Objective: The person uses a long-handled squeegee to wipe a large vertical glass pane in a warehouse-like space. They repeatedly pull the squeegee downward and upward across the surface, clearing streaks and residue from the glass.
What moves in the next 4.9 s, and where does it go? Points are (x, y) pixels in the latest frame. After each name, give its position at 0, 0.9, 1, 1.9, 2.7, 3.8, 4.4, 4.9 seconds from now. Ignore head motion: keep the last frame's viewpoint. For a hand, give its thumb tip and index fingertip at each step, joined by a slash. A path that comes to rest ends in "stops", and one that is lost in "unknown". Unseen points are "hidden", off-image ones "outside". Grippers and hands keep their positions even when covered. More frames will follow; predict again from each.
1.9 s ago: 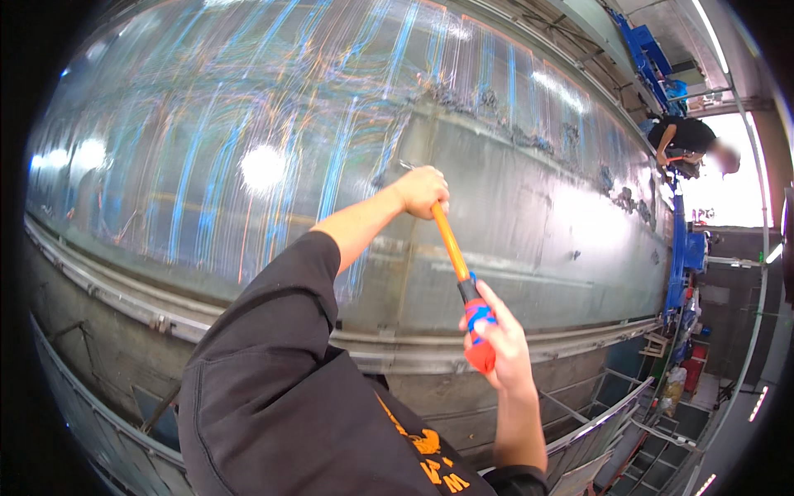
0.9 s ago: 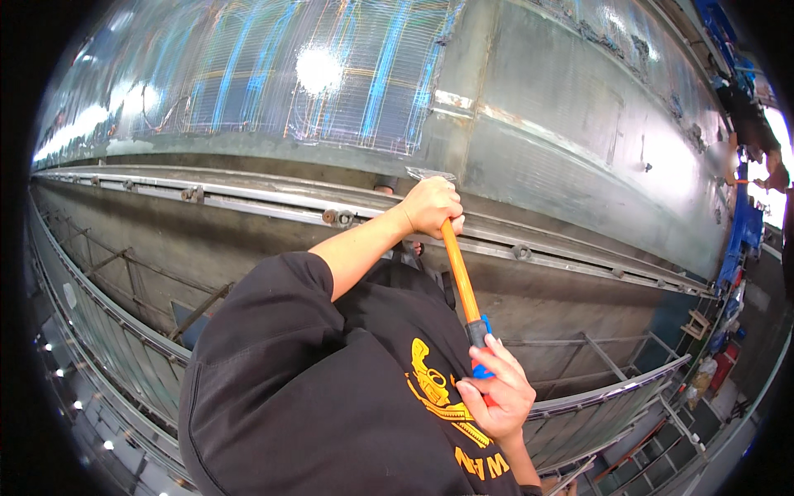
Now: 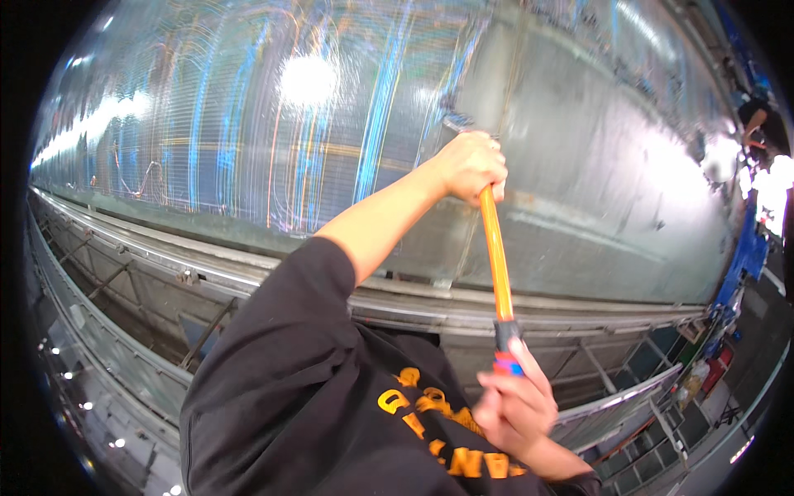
long orange-handled scraper with red and blue grip: (498, 257) (470, 363) (479, 347) (555, 101) (437, 379) (513, 139) (441, 378) (463, 379)
left hand: (496, 190)/(482, 181) (471, 290)/(453, 291) (477, 269)/(460, 271) (525, 81)/(516, 78) (446, 314)/(427, 312) (507, 94)/(492, 86) (452, 323)/(430, 317) (459, 330)/(445, 318)
right hand: (498, 384)/(504, 403) (477, 455)/(485, 467) (487, 447)/(493, 461) (660, 195)/(640, 214) (437, 460)/(450, 439) (527, 261)/(543, 216) (444, 457)/(462, 424) (501, 455)/(465, 432)

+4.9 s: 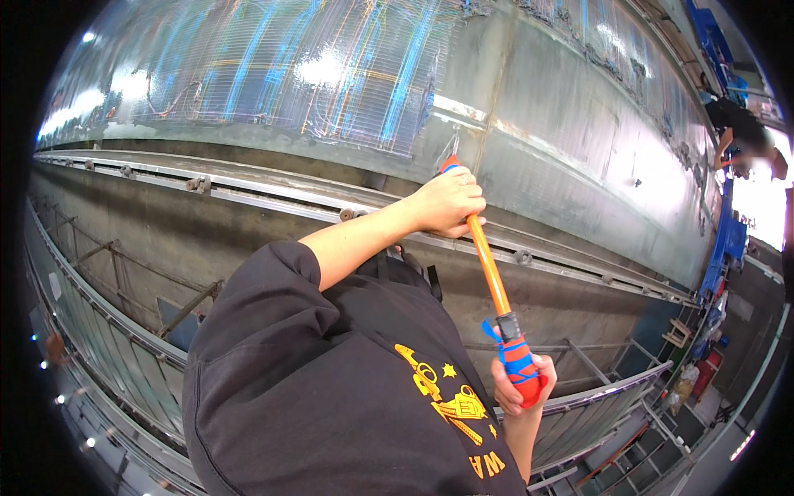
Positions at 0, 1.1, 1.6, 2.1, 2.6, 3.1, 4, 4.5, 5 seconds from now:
long orange-handled scraper with red and blue grip: (490, 269) (490, 139) (521, 39) (478, 250) (452, 247) (489, 87) (458, 250) (434, 261) (462, 120)
left hand: (479, 228)/(465, 215) (491, 109)/(477, 104) (516, 35)/(505, 32) (477, 206)/(461, 198) (460, 194)/(441, 194) (492, 66)/(477, 61) (467, 207)/(448, 199) (448, 210)/(428, 208) (474, 94)/(456, 88)
right hand: (545, 358)/(499, 334) (506, 210)/(513, 177) (549, 44)/(545, 51) (500, 344)/(505, 307) (462, 345)/(477, 301) (506, 144)/(518, 126) (464, 347)/(478, 304) (437, 355)/(455, 316) (462, 185)/(480, 166)

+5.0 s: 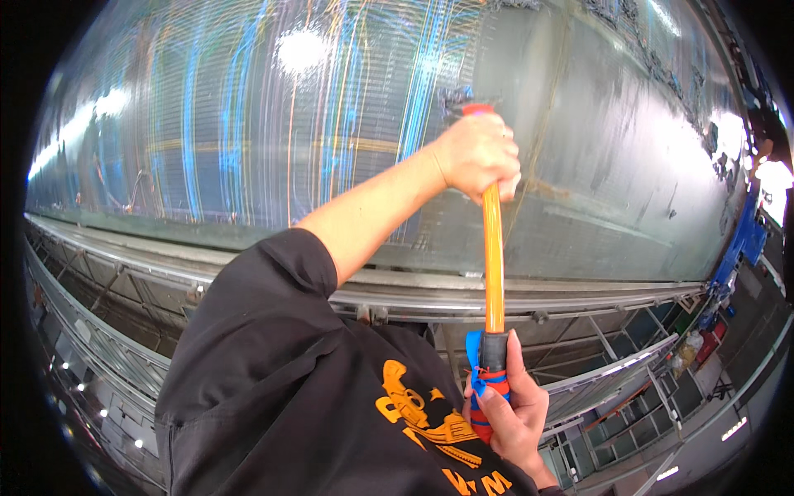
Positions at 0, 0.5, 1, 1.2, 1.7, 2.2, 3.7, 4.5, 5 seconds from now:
long orange-handled scraper with red and blue grip: (494, 258) (550, 137) (460, 365) (445, 368) (456, 334) (541, 119) (274, 350) (251, 347) (250, 346)
left hand: (512, 178)/(487, 173) (549, 88)/(534, 77) (476, 317)/(461, 306) (460, 324)/(446, 311) (478, 258)/(454, 256) (542, 63)/(521, 53) (295, 306)/(278, 293) (275, 293)/(254, 286) (269, 296)/(256, 288)
right hand: (480, 392)/(506, 334) (568, 293)/(579, 231) (451, 443)/(466, 404) (443, 444)/(456, 407) (448, 437)/(466, 384) (574, 245)/(565, 187) (276, 421)/(289, 401) (242, 430)/(261, 413) (243, 418)/(258, 400)

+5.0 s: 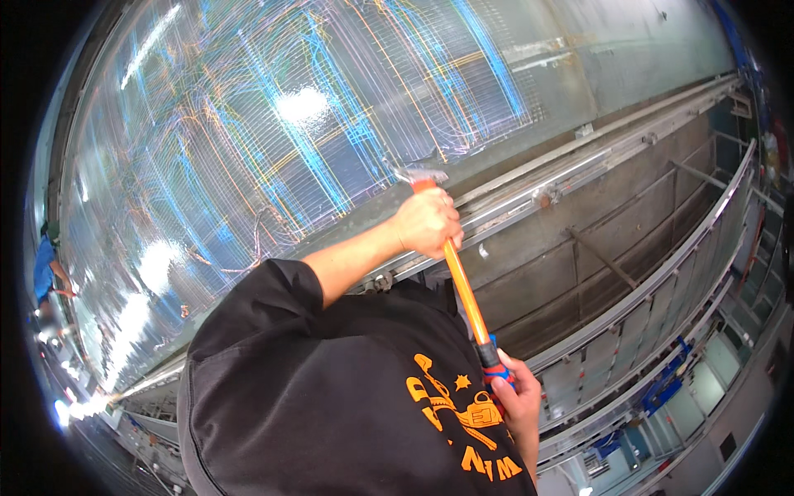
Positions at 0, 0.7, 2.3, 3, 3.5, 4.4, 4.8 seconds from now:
long orange-handled scraper with red and blue grip: (464, 291) (439, 215) (463, 256) (383, 70) (485, 282) (418, 48) (436, 157)
left hand: (457, 235)/(441, 234) (426, 161)/(412, 160) (454, 187)/(436, 194) (381, 41)/(362, 43) (491, 252)/(471, 237) (407, 18)/(388, 27) (426, 99)/(403, 106)
right hand: (491, 377)/(496, 348) (478, 319)/(483, 288) (493, 355)/(503, 321) (415, 157)/(433, 118) (505, 366)/(518, 334) (476, 115)/(474, 81) (472, 265)/(485, 217)

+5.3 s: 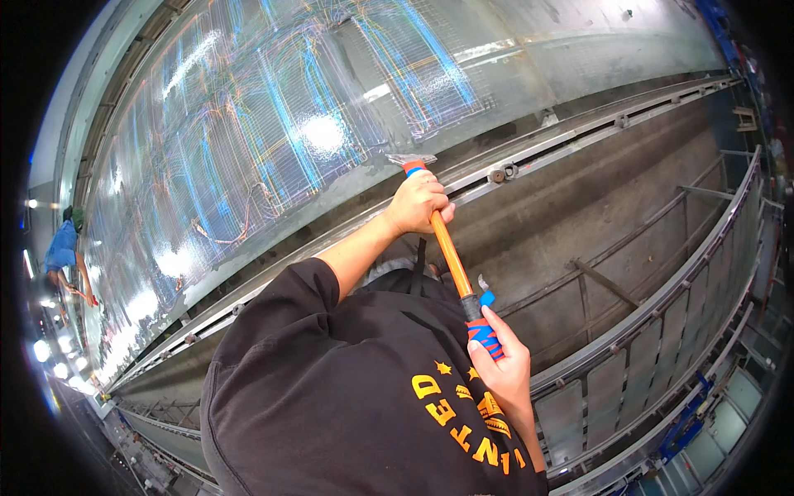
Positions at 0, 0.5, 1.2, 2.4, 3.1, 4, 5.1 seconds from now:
long orange-handled scraper with red and blue grip: (449, 253) (411, 147) (382, 107) (390, 58) (429, 158) (451, 165) (452, 163)
left hand: (451, 207)/(433, 211) (413, 117)/(394, 123) (383, 81)/(369, 87) (387, 48)/(373, 52) (436, 130)/(418, 115) (444, 133)/(429, 140) (443, 123)/(426, 126)
right hand: (472, 343)/(487, 308) (434, 221)/(446, 190) (400, 166)/(418, 136) (417, 79)/(420, 66) (469, 251)/(480, 208) (499, 254)/(499, 199) (493, 257)/(499, 219)

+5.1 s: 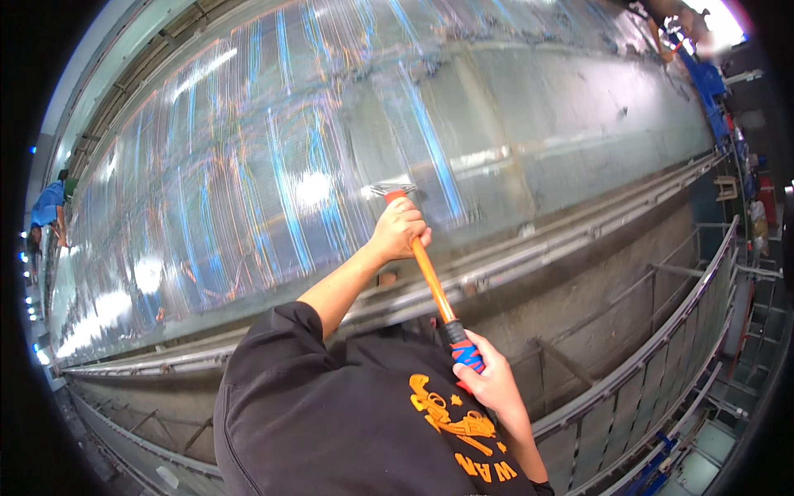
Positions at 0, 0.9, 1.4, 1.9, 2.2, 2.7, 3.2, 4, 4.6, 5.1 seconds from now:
long orange-handled scraper with red and blue grip: (431, 278) (457, 322) (420, 209) (395, 92) (418, 205) (455, 336) (458, 300) (398, 78) (461, 312) (466, 307)
left hand: (427, 233)/(413, 236) (452, 276)/(437, 281) (418, 179)/(403, 184) (395, 95)/(390, 96) (417, 168)/(402, 169) (455, 292)/(439, 293) (453, 259)/(437, 265) (396, 81)/(384, 88) (458, 269)/(440, 272) (459, 262)/(445, 268)
right hand: (456, 364)/(464, 332) (479, 404)/(488, 369) (448, 283)/(446, 240) (409, 92)/(408, 90) (438, 291)/(451, 249) (474, 417)/(485, 388) (489, 382)/(496, 346) (418, 69)/(423, 74) (487, 395)/(492, 358) (493, 388)/(499, 348)

